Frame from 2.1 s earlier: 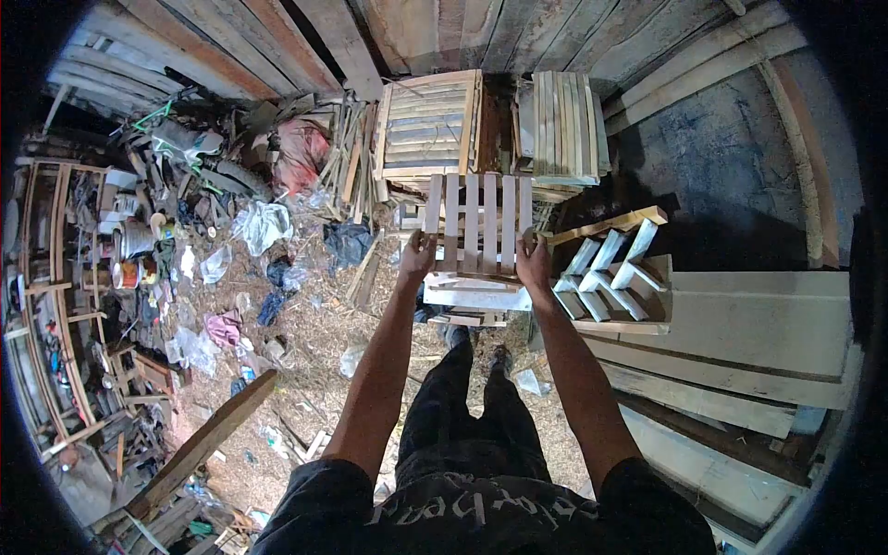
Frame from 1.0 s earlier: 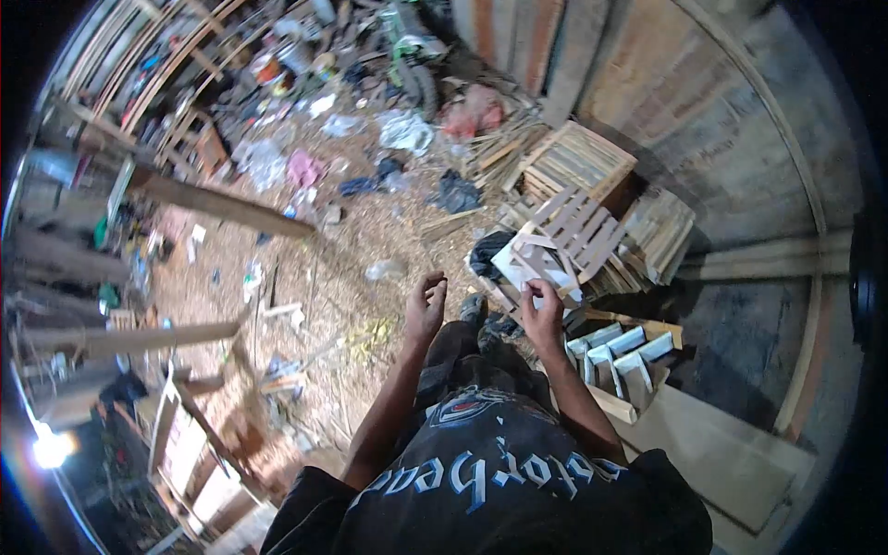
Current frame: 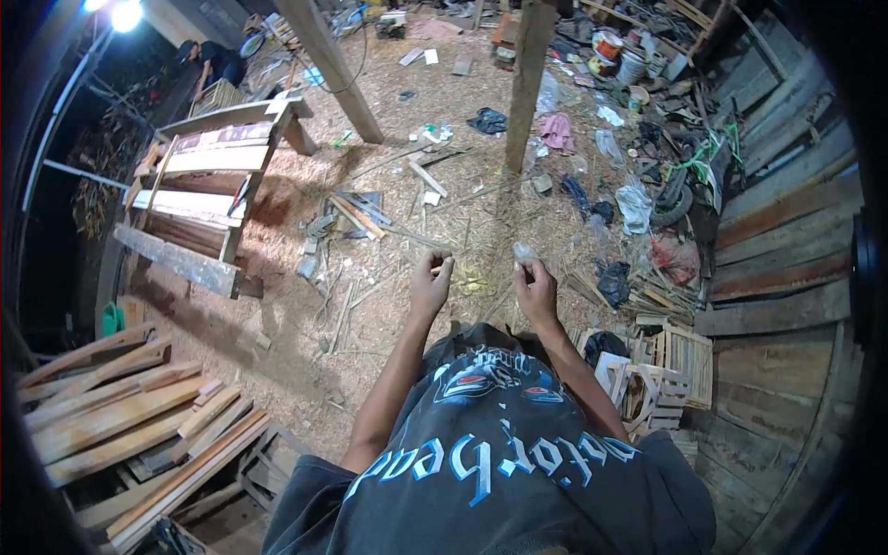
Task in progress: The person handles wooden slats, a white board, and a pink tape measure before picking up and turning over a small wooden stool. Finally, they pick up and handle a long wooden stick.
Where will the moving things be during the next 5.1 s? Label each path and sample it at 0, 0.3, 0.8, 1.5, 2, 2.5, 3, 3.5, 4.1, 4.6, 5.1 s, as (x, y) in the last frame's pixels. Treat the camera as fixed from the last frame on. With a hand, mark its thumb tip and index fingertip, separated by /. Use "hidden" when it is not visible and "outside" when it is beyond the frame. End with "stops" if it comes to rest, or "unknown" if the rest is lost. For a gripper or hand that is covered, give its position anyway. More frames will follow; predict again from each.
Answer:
long thin wooden stick: hidden hidden (481, 191) (481, 191) (481, 191) (474, 194) (485, 184) (464, 181) (452, 192) (462, 164) (495, 141)
short pale wooden plank: (427, 178) (427, 178) (427, 178) (427, 178) (427, 178) (427, 178) (427, 178) (427, 178) (429, 181) (428, 175) (437, 152)
left hand: (451, 260)/(449, 257) (418, 257)/(417, 255) (405, 196)/(403, 197) (408, 168)/(407, 169) (434, 201)/(431, 197) (442, 208)/(442, 202) (440, 198)/(442, 193) (426, 185)/(429, 183) (428, 180)/(431, 176) (433, 175)/(428, 173) (445, 154)/(438, 154)
right hand: (520, 266)/(523, 262) (486, 239)/(489, 236) (456, 164)/(461, 165) (440, 139)/(444, 139) (466, 189)/(465, 185) (476, 193)/(474, 191) (476, 191)/(476, 186) (465, 184)/(467, 180) (440, 191)/(443, 186) (450, 171)/(453, 166) (465, 152)/(477, 150)

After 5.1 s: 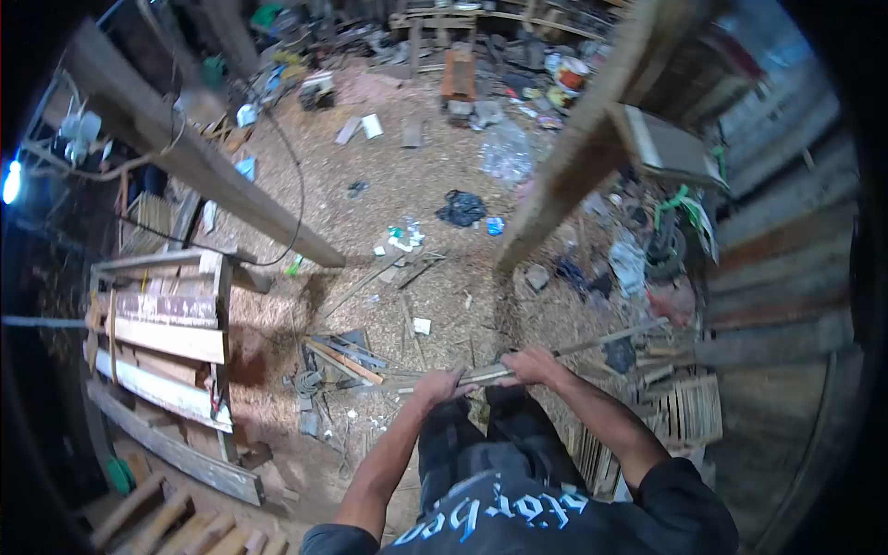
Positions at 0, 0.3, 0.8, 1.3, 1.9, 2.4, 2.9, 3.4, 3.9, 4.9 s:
long thin wooden stick: (534, 359) (592, 393) (647, 414) (683, 384) (720, 318) (762, 326) (744, 355) (677, 355) (660, 355) hidden
short pale wooden plank: (461, 380) (494, 375) (589, 371) (642, 334) (695, 273) (751, 314) (718, 330) (655, 341) (650, 344) hidden
left hand: (475, 388)/(459, 373) (524, 401)/(504, 380) (619, 402)/(621, 387) (687, 361)/(682, 348) (728, 281)/(721, 282) (768, 319)/(766, 321) (742, 331)/(741, 331) (675, 342)/(669, 336) (667, 345)/(666, 343) (743, 343)/(742, 343)
right hand: (500, 382)/(509, 365) (548, 406)/(562, 385) (634, 419)/(641, 408) (682, 391)/(681, 390) (723, 321)/(720, 327) (751, 342)/(750, 343) (732, 355)/(731, 355) (672, 353)/(668, 354) (663, 355)/(664, 356) (741, 379)/(736, 378)

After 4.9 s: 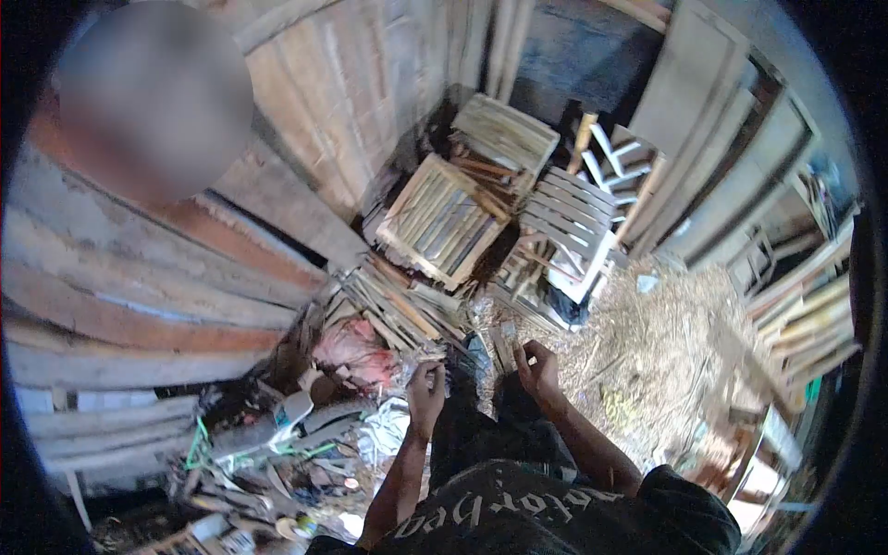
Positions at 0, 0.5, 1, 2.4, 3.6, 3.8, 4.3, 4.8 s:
thin pale wooden slat: hidden hidden hidden hidden (633, 434) (635, 427) (660, 435) (706, 460)
thin weathered wooden slat: hidden hidden hidden (743, 452) (637, 446) (638, 449) (658, 456) (725, 473)
left hand: (441, 368)/(436, 365) (570, 375)/(568, 371) (673, 413)/(670, 411) (746, 416)/(744, 415) (631, 431)/(634, 428) (633, 429)/(635, 426) (661, 437)/(655, 436) (704, 462)/(695, 466)
right hand: (518, 345)/(522, 355) (632, 400)/(631, 398) (687, 451)/(686, 450) (734, 458)/(730, 460) (629, 442)/(626, 446) (629, 444)/(626, 445) (648, 449)/(644, 449) (713, 466)/(709, 466)

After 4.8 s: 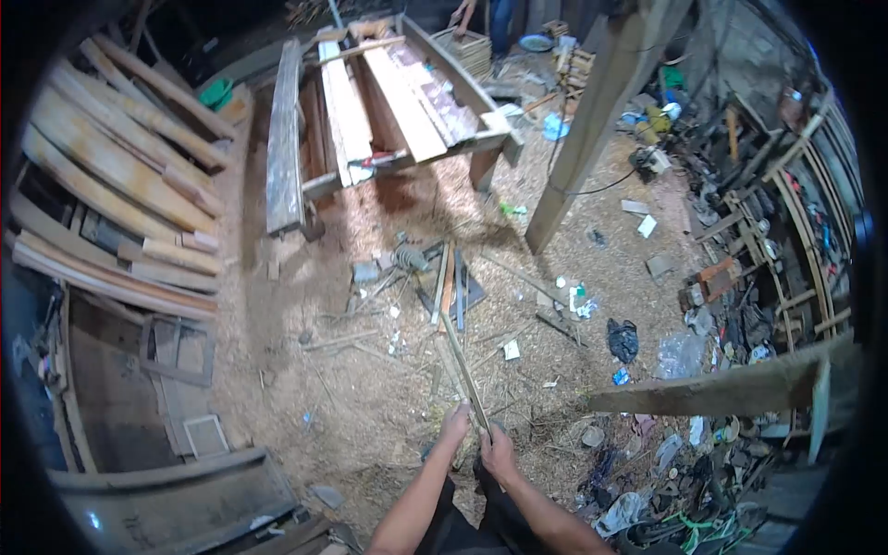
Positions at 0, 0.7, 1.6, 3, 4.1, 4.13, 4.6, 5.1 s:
thin pale wooden slat: (457, 386) (593, 486) outside hidden hidden hidden hidden hidden
thin weathered wooden slat: (466, 375) (604, 489) outside outside hidden hidden hidden hidden
left hand: (465, 398)/(478, 401) (608, 484)/(609, 484) outside outside outside outside outside unknown
right hand: (484, 430)/(486, 431) (574, 537)/(586, 528) outside outside outside outside outside outside

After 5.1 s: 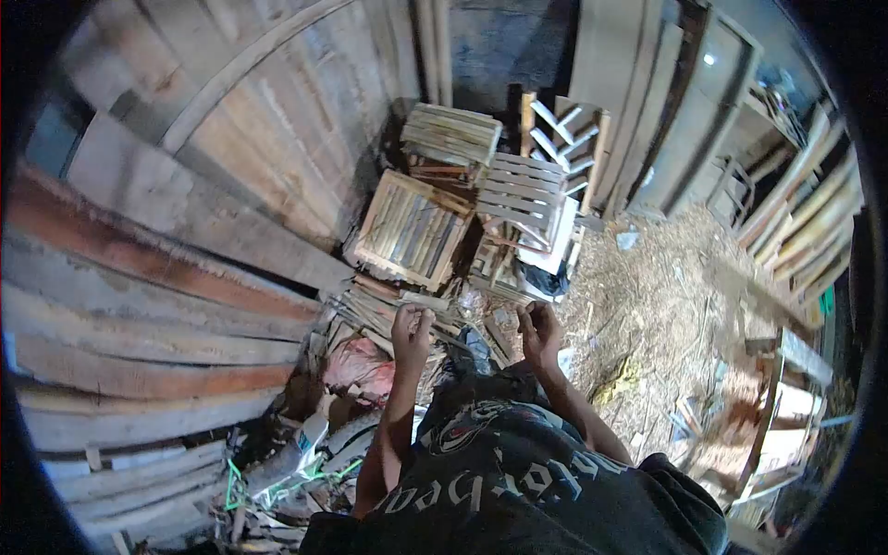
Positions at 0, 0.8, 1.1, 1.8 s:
left hand: (429, 311)/(425, 311) (650, 322)/(648, 321) (678, 325)/(671, 323) (723, 306)/(722, 306)
right hand: (521, 308)/(524, 312) (683, 355)/(680, 356) (698, 370)/(697, 377) (723, 360)/(718, 367)

